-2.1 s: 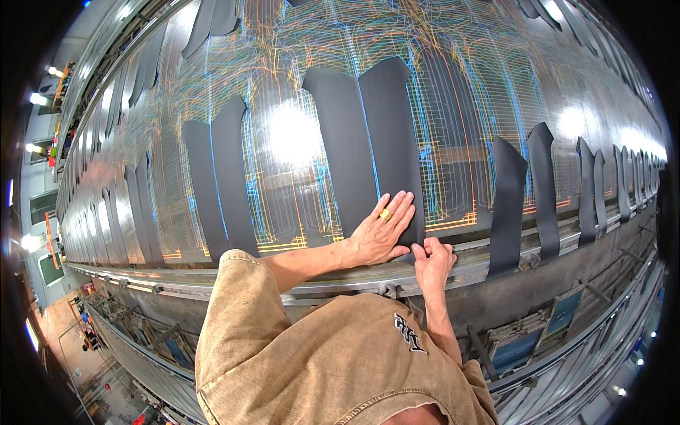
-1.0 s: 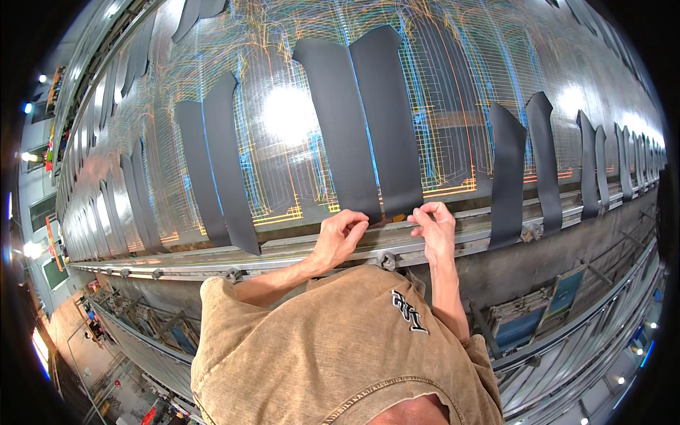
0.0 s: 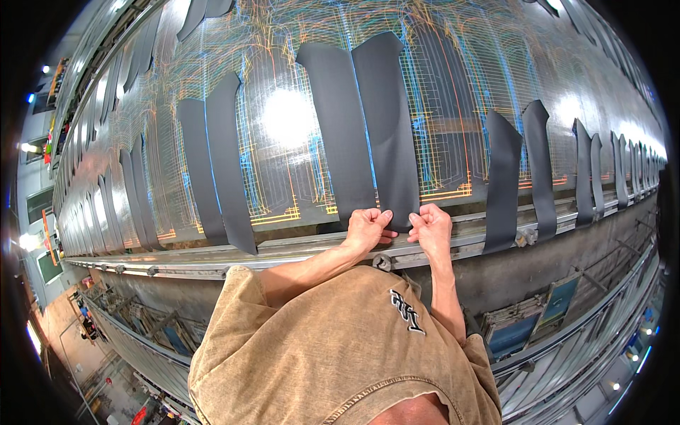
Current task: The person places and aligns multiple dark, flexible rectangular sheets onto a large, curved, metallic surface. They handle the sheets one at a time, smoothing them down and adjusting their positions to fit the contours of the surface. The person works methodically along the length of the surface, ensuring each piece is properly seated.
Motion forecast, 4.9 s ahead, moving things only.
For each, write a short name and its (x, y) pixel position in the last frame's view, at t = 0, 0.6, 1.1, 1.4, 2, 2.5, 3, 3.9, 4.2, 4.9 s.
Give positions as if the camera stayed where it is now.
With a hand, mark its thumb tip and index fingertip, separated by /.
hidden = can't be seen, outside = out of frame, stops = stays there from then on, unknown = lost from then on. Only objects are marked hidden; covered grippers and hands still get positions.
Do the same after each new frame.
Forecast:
dark gray flexible sheet: (389, 126) (392, 126) (389, 126) (389, 126) (385, 126) (384, 125) (383, 113) (381, 103) (369, 95) (369, 95)
dark gray flexible sheet: (504, 180) (504, 180) (504, 180) (504, 180) (504, 180) (504, 180) (504, 180) (504, 180) (504, 180) (486, 179)
left hand: (390, 211)/(388, 224) (390, 211)/(383, 226) (390, 211)/(386, 227) (392, 211)/(387, 227) (392, 212)/(388, 229) (389, 212)/(385, 228) (371, 216)/(368, 219) (378, 205)/(397, 192) (383, 231)/(390, 215) (461, 197)/(455, 193)
right hand: (411, 214)/(415, 215) (412, 216)/(415, 219) (410, 214)/(415, 219) (414, 214)/(421, 219) (377, 157)/(378, 118) (380, 182)/(375, 145) (370, 202)/(371, 164) (380, 221)/(391, 215) (407, 241)/(416, 231) (487, 239)/(492, 240)

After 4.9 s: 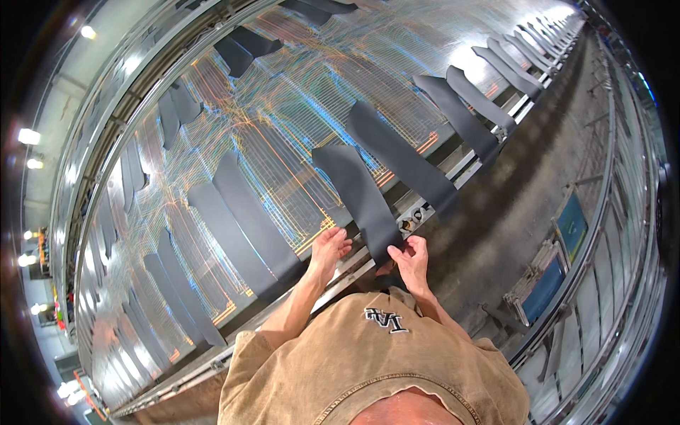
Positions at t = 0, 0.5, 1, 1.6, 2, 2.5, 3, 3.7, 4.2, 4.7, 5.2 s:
dark gray flexible sheet: (362, 199) (364, 209) (343, 170) (336, 160) (336, 158) (335, 160) (331, 163) (328, 165) (327, 164) (329, 162) (333, 160)
left hand: (342, 229)/(342, 228) (345, 186)/(356, 189) (292, 134)/(292, 138) (286, 118)/(285, 125) (288, 118)/(284, 126) (286, 120)/(284, 127) (286, 118)/(282, 124) (281, 120)/(276, 126) (281, 120)/(276, 125) (284, 120)/(282, 125) (286, 122)/(283, 129)
right hand: (392, 246)/(405, 242) (398, 237)/(408, 242) (398, 207)/(411, 212) (385, 183)/(388, 190) (385, 182)/(389, 190) (384, 187)/(388, 194) (383, 188)/(390, 196) (379, 190)/(387, 198) (378, 191)/(388, 198) (381, 193)/(390, 199) (383, 194)/(392, 200)

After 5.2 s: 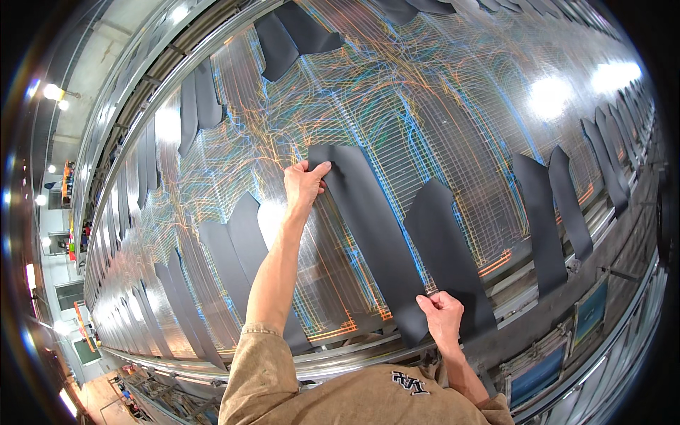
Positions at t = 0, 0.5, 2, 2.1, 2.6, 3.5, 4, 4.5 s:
dark gray flexible sheet: (446, 253) (446, 253) (446, 253) (446, 253) (446, 253) (446, 253) (446, 251) (455, 264)
left hand: (327, 164)/(321, 172) (328, 164)/(322, 173) (361, 176)/(355, 152) (362, 176)/(356, 151) (378, 202)/(370, 172) (401, 311)/(427, 298) (397, 315)/(423, 302) (444, 297)/(440, 301)
right hand: (421, 297)/(427, 305) (421, 298)/(428, 306) (420, 296)/(426, 303) (420, 296)/(427, 303) (422, 299)/(429, 304) (411, 325)/(420, 312) (483, 319)/(503, 307) (487, 329)/(489, 330)

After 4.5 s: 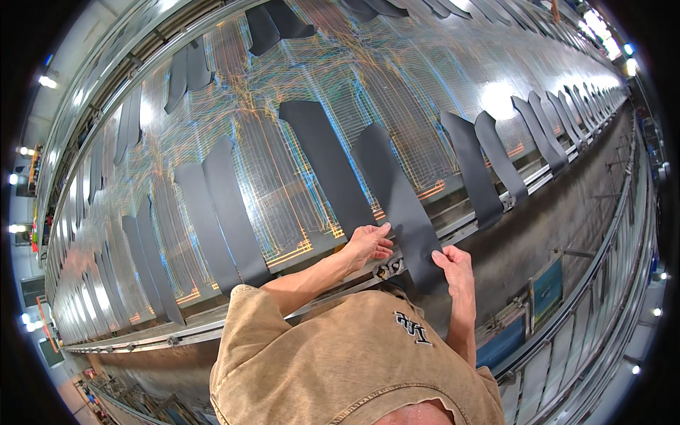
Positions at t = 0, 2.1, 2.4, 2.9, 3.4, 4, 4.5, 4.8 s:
dark gray flexible sheet: (397, 204) (367, 160) stops
left hand: (387, 222)/(385, 234) (328, 99)/(325, 97) stops
right hand: (433, 254)/(435, 256) (402, 220)/(402, 221) stops

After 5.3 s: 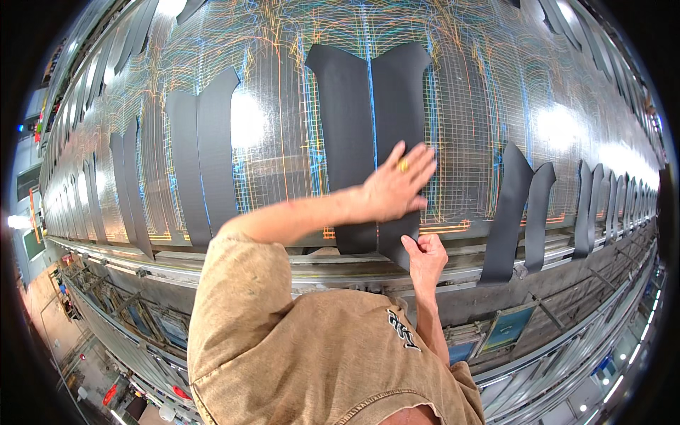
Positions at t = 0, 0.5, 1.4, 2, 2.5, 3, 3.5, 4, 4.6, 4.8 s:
dark gray flexible sheet: (401, 138) (399, 151) (393, 138) (388, 85) stops
dark gray flexible sheet: (510, 211) (510, 211) (510, 211) (510, 211) (489, 205) (499, 232) (495, 189) (488, 155) stops
left hand: (423, 206)/(433, 164) (409, 87)/(411, 55) (390, 233)/(417, 215) (397, 249)/(406, 236) (481, 237)/(473, 234) (493, 201)/(495, 206) (496, 104)/(490, 104) (482, 72)/(474, 73) stops
right hand: (407, 238)/(417, 245) (406, 241)/(421, 244) (406, 240)/(416, 240) (470, 263)/(472, 263) (487, 270)/(496, 268) (507, 303)/(506, 306) (509, 262)/(509, 266) (515, 216)/(510, 222) stops

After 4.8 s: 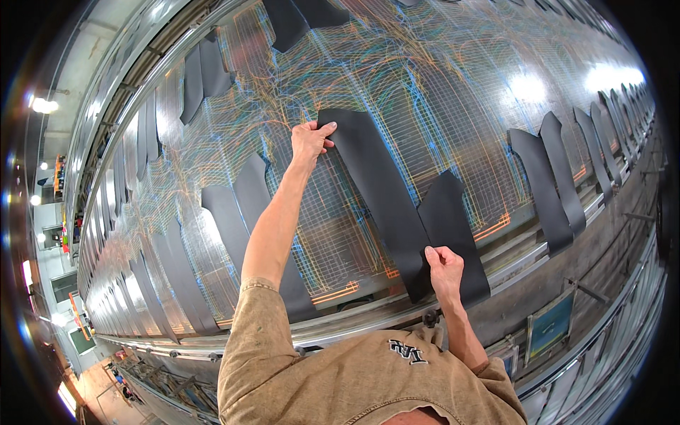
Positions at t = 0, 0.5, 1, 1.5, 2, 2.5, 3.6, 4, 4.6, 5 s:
left hand: (335, 123)/(330, 128) (334, 125)/(330, 129) (334, 124)/(329, 129) (331, 122)/(324, 127) (329, 122)/(322, 127) (333, 122)/(326, 128) (333, 125)/(326, 129) (335, 125)/(323, 127) (368, 140)/(365, 114) (370, 138)/(361, 111)

